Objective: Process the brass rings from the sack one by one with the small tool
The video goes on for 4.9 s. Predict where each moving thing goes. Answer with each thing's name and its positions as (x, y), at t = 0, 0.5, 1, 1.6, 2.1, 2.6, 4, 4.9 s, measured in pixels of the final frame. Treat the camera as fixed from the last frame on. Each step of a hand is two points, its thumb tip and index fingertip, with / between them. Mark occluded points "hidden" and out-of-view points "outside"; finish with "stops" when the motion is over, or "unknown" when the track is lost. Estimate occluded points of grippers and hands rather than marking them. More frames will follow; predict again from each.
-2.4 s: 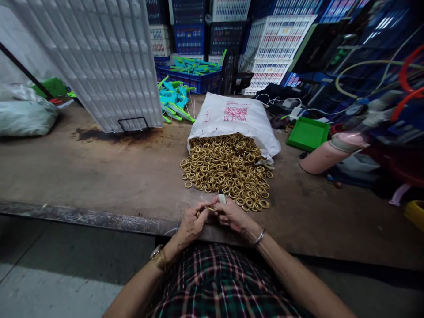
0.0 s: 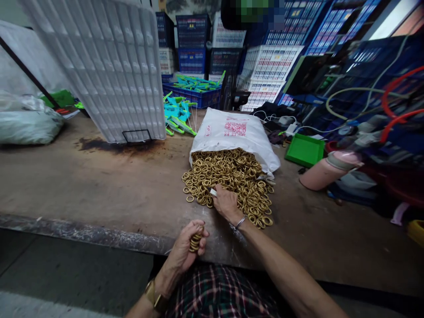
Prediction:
small white-handled blade tool: (213, 192) (215, 199) (212, 213) (211, 216) (212, 214) (206, 223) (217, 207) (214, 215)
bunch of brass rings: (195, 241) (195, 233) hidden hidden (196, 240) hidden hidden (192, 229)
brass ring: hidden (214, 193) (202, 216) (203, 219) (203, 220) (201, 223) hidden hidden
brass ring: hidden hidden hidden hidden hidden hidden (209, 212) (204, 222)
left hand: (201, 226)/(203, 225) (200, 215)/(199, 220) (201, 217)/(203, 222) (203, 220)/(203, 225) (201, 221)/(202, 226) (201, 220)/(200, 227) (198, 219)/(197, 222) (204, 223)/(204, 229)
right hand: (215, 193)/(216, 191) (216, 202)/(212, 198) (205, 213)/(208, 222) (203, 216)/(205, 222) (207, 214)/(206, 221) (211, 228)/(205, 224) (211, 209)/(213, 215) (205, 216)/(209, 229)

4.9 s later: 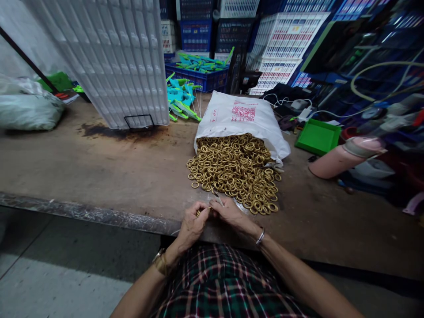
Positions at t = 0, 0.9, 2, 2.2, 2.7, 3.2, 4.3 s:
small white-handled blade tool: (220, 201) (213, 209) (206, 189) (209, 191) (226, 191) (222, 197) (216, 201)
bunch of brass rings: (198, 214) hidden (195, 227) (194, 227) (191, 211) hidden (198, 225)
brass ring: (210, 207) (208, 208) (200, 216) (201, 215) hidden hidden hidden
brass ring: hidden hidden hidden hidden (213, 197) (211, 206) (207, 207)
left hand: (210, 208)/(210, 213) (208, 205)/(207, 213) (203, 210)/(201, 213) (203, 212)/(202, 209) (204, 205)/(200, 212) (205, 215)/(212, 208) (208, 209)/(206, 211)
right hand: (211, 202)/(214, 214) (219, 215)/(211, 213) (208, 190)/(208, 189) (213, 193)/(211, 191) (214, 195)/(219, 198) (211, 203)/(214, 206) (209, 203)/(210, 207)

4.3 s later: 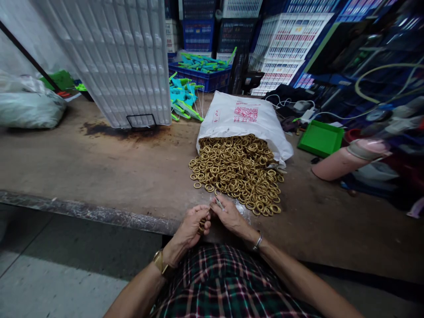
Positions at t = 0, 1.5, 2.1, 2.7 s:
small white-handled blade tool: (219, 202) (218, 205) (212, 212) (218, 199)
bunch of brass rings: (201, 226) hidden (197, 214) (200, 230)
brass ring: (210, 208) (209, 207) (207, 211) (214, 225)
left hand: (211, 210)/(209, 212) (210, 207)/(207, 212) (208, 210)/(207, 213) (214, 228)/(210, 233)
right hand: (212, 203)/(212, 208) (215, 206)/(214, 212) (216, 216)/(210, 216) (222, 208)/(218, 207)

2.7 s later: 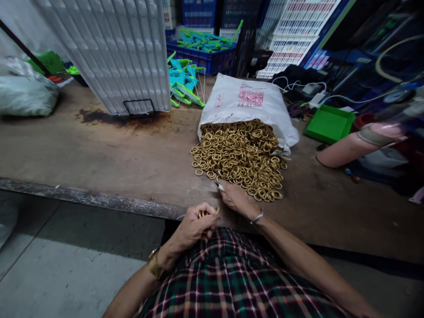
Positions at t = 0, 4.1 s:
small white-handled blade tool: (220, 186) (285, 182)
right hand: (224, 195)/(219, 194) (282, 182)/(276, 175)

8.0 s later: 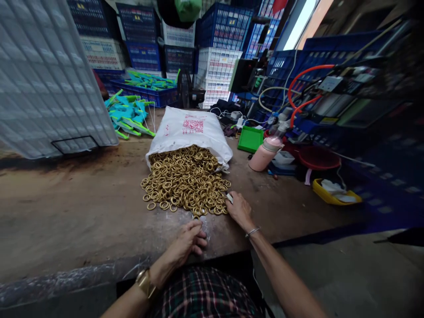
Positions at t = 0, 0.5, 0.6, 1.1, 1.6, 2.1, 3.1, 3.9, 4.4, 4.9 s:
small white-handled blade tool: (229, 198) (231, 198) (222, 201) (199, 216) (193, 219) (192, 219) (183, 235) (186, 227) (188, 216) (188, 221)
brass ring: hidden hidden (216, 199) (188, 222) (183, 227) (181, 230) (174, 237) (175, 261) (151, 247) (153, 253)
left hand: (203, 224)/(202, 223) (197, 227)/(198, 222) (198, 230)/(198, 219) (189, 230)/(192, 230) (184, 229)/(185, 232) (182, 230)/(184, 237) (174, 236)/(174, 243) (175, 268)/(177, 279) (151, 241)/(153, 246) (155, 234)/(156, 243)
right hand: (229, 200)/(228, 197) (225, 198)/(224, 197) (216, 201)/(214, 201) (188, 220)/(190, 223) (183, 221)/(186, 229) (183, 222)/(184, 229) (187, 239)/(179, 241) (192, 234)/(187, 232) (190, 220)/(188, 216) (188, 222)/(188, 219)

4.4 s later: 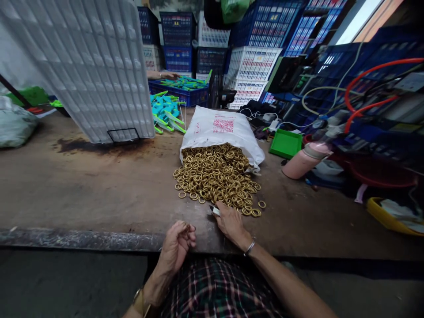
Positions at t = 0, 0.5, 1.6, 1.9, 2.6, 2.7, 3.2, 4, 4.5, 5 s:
small white-handled blade tool: (215, 210) (215, 215) (212, 210) (213, 212) (212, 210) (212, 210) (209, 213) (203, 225) (206, 213) (224, 214)
brass ring: hidden hidden (203, 215) (204, 218) (202, 219) (202, 219) (200, 218) (198, 222) (202, 227) (189, 239)
left hand: (187, 224)/(187, 228) (189, 218)/(188, 227) (205, 213)/(206, 221) (206, 214)/(205, 224) (201, 218)/(202, 224) (201, 218)/(201, 224) (201, 220)/(200, 227) (200, 221)/(199, 228) (202, 230)/(201, 236) (194, 220)/(194, 224)
right hand: (218, 214)/(216, 211) (216, 216)/(215, 214) (205, 208)/(206, 222) (204, 211)/(207, 216) (203, 211)/(203, 217) (203, 211)/(202, 218) (200, 213)/(200, 221) (208, 230)/(202, 230) (213, 219)/(207, 215) (220, 215)/(220, 213)

